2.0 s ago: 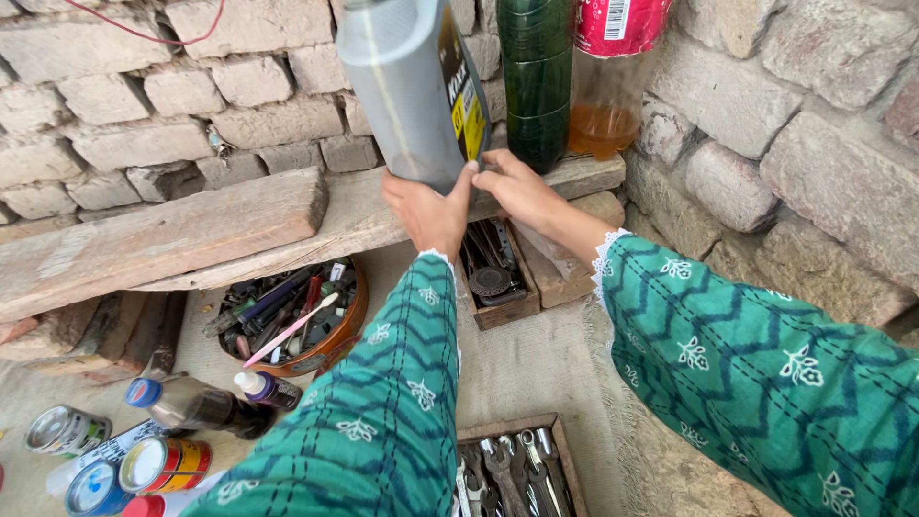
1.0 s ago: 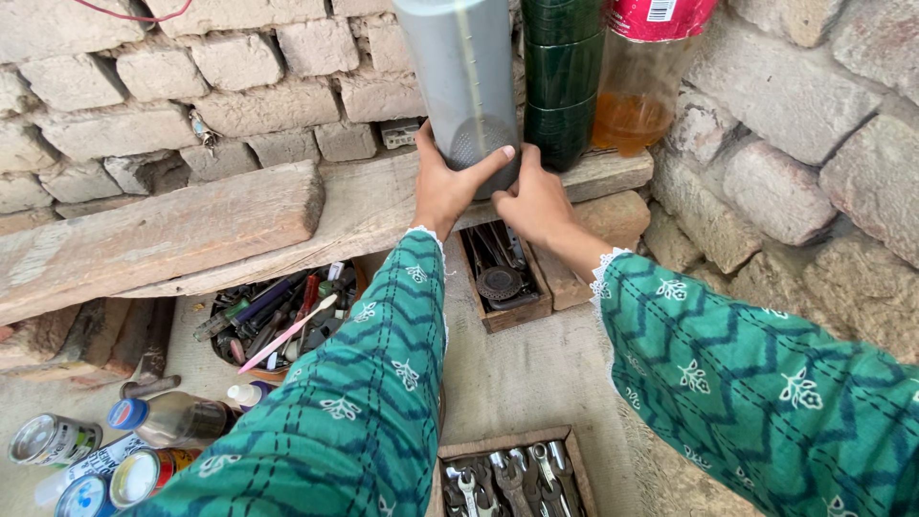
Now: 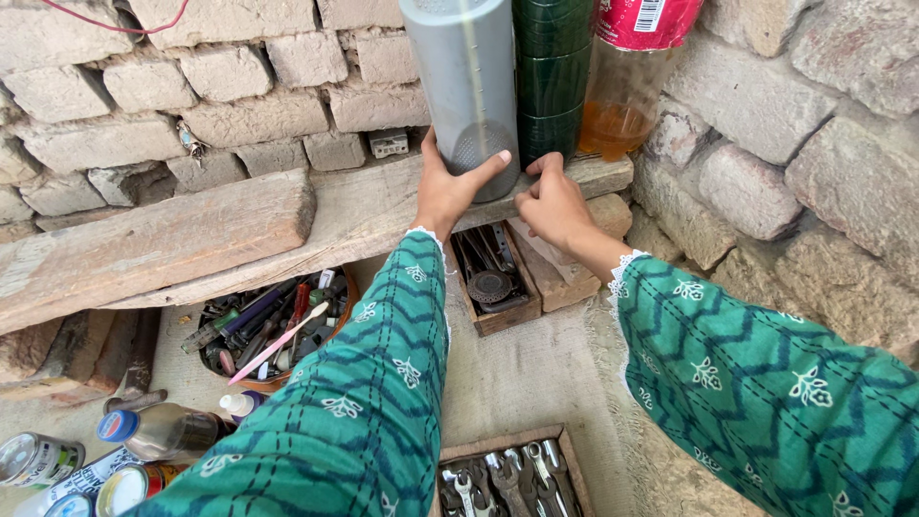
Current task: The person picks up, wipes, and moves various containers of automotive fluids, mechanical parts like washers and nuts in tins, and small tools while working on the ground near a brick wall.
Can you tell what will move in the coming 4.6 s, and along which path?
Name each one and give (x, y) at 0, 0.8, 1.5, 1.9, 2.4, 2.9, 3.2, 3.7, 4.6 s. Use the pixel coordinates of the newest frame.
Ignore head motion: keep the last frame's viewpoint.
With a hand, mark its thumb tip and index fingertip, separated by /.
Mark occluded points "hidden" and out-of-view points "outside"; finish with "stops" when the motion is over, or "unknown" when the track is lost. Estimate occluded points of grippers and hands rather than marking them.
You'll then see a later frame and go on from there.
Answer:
grey plastic motor oil jug: (465, 86) (457, 181) stops
blue-capped bottle of dark oil: (164, 431) (164, 431) (164, 431) (184, 404) (194, 373) (176, 377) (198, 378) (197, 374) (325, 297)
left hand: (504, 160)/(434, 126) (397, 275)/(391, 275) (211, 410)/(178, 443) (238, 396)/(171, 426) (207, 411)/(176, 420) (239, 393)/(203, 403) (220, 402)/(212, 424) (241, 435)/(225, 403) (383, 359)/(356, 340)
right hand: (522, 197)/(535, 172) (437, 300)/(441, 292) (355, 363)/(347, 379) (381, 342)/(374, 353) (400, 344)/(392, 354) (404, 366)/(398, 376) (379, 388)/(386, 376) (384, 404)/(364, 359) (371, 393)/(376, 348)

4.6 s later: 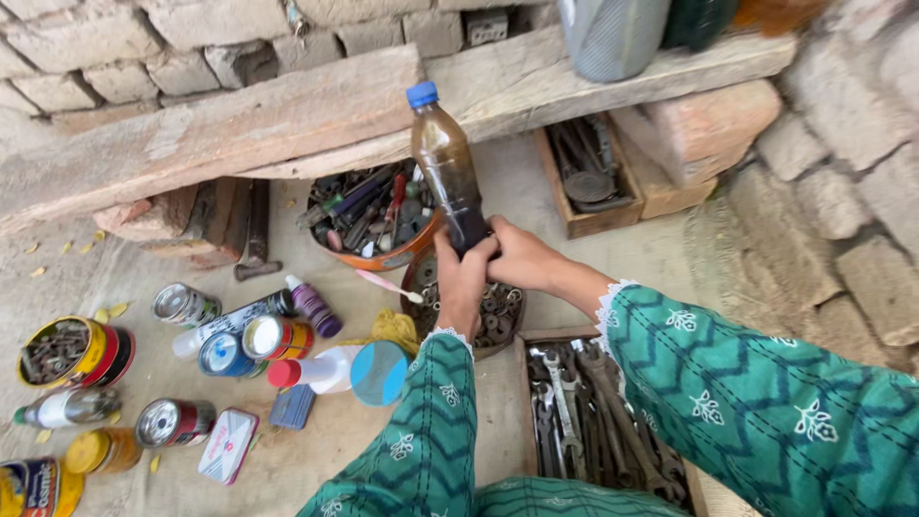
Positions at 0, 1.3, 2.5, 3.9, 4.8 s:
blue-capped bottle of dark oil: (448, 169) outside (506, 161) outside outside
left hand: (492, 239)/(460, 223) (549, 41)/(512, 37) (506, 159)/(500, 160) (522, 32)/(467, 19) (544, 58)/(506, 31)
right hand: (478, 270)/(479, 232) (531, 125)/(553, 70) (547, 113)/(554, 91) (519, 138)/(521, 79) (555, 163)/(543, 108)

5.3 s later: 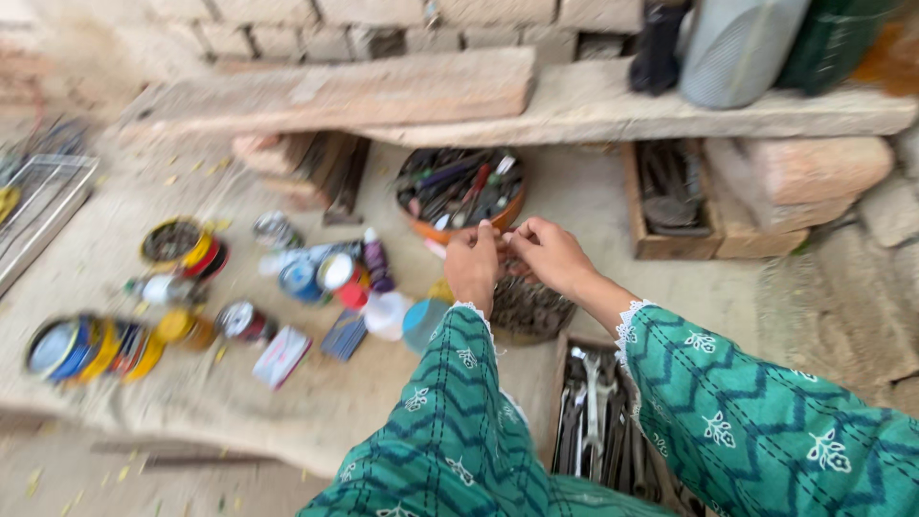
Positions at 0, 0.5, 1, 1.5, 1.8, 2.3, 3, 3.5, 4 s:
white bottle with red cap: (376, 310) (372, 294) (352, 307) (387, 247) (515, 199) (577, 23) (574, 24) hidden hidden
left hand: (486, 222)/(495, 235) (381, 313)/(341, 313) (349, 283)/(320, 288) (366, 206)/(341, 202) (502, 150)/(481, 136) (583, 92)/(542, 85) (567, 90)/(556, 71) (508, 256)/(509, 261) (382, 281)/(390, 278)
right hand: (513, 236)/(513, 245) (467, 315)/(464, 313) (493, 308)/(486, 309) (471, 281)/(479, 235) (521, 242)/(538, 206) (551, 100)/(596, 87) (569, 135)/(591, 87) (519, 283)/(519, 272) (390, 320)/(390, 316)

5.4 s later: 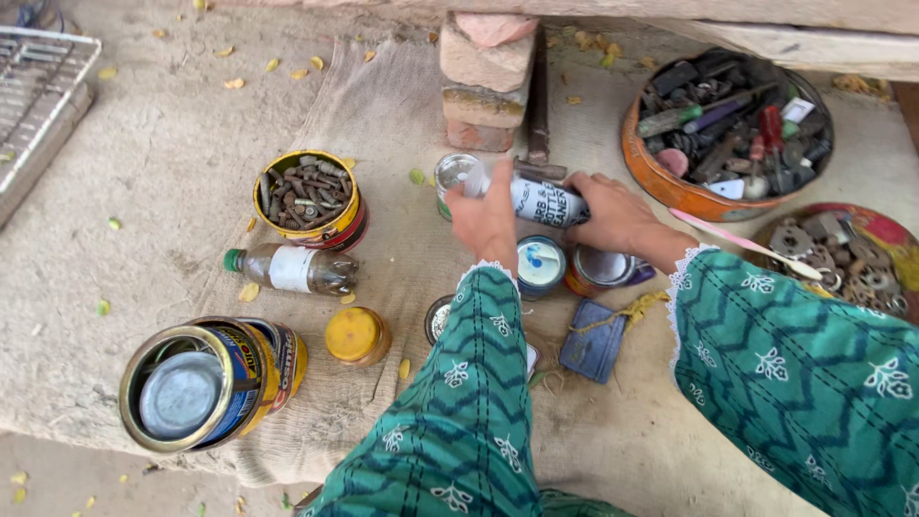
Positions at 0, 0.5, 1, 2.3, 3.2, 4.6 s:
carb and throttle cleaner spray can: (524, 197) (822, 182) outside outside outside outside
left hand: (507, 161)/(459, 183) (872, 240)/(791, 197) outside outside outside outside
right hand: (568, 241)/(567, 194) (804, 257)/(856, 214) outside outside outside outside

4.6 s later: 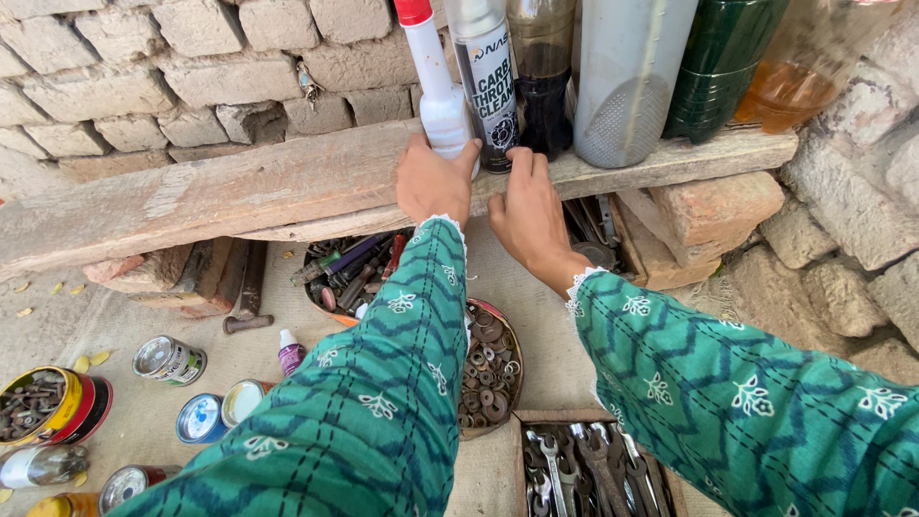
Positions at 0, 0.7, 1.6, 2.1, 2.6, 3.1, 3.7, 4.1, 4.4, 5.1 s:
white bottle with red cap: (441, 93) (457, 139) stops
carb and throttle cleaner spray can: (488, 83) (501, 136) stops
jar with blue and grey lid: (356, 447) (356, 447) (347, 460) (337, 436) (356, 463) stops
green-capped bottle with white label: (40, 465) (40, 465) (40, 465) (40, 465) (40, 465) (40, 465) (40, 465) (74, 442) (92, 431) (28, 469)
left hand: (479, 144)/(434, 146) (495, 276)/(462, 265) (372, 405)/(370, 394) (334, 465)/(331, 436) (316, 504)/(315, 479) outside outside/(90, 512) (5, 497)/outside (7, 507)/outside (5, 506)/outside
right hand: (498, 196)/(513, 153) (512, 309)/(529, 278) (381, 462)/(427, 418) (372, 444)/(430, 413) (372, 488)/(409, 455) outside outside (104, 440)/(119, 407) (124, 446)/(142, 396) (52, 474)/(109, 437)

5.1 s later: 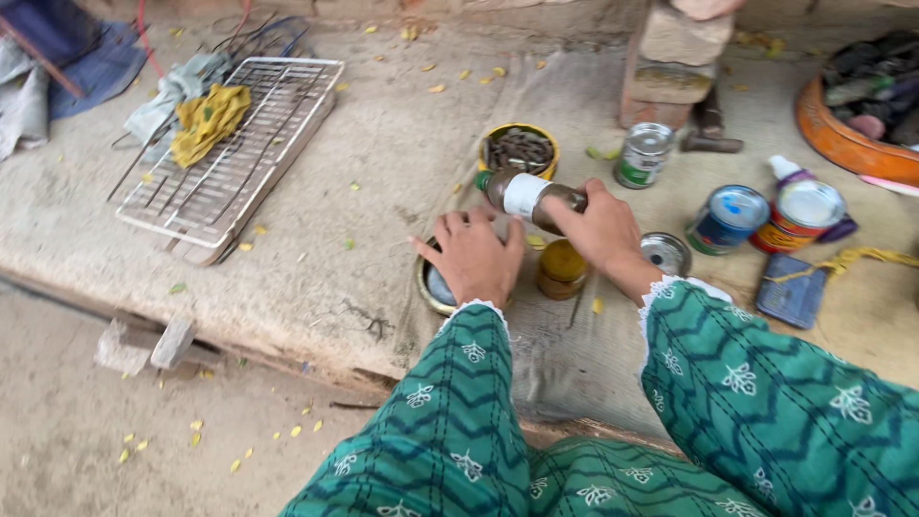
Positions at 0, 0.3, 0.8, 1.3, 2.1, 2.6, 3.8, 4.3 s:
green-capped bottle with white label: (530, 197) (652, 183) outside outside outside outside outside outside
left hand: (517, 224)/(484, 218) (624, 182)/(605, 197) outside outside outside outside outside outside
right hand: (544, 212)/(582, 198) (706, 183)/(669, 203) outside outside outside outside outside outside

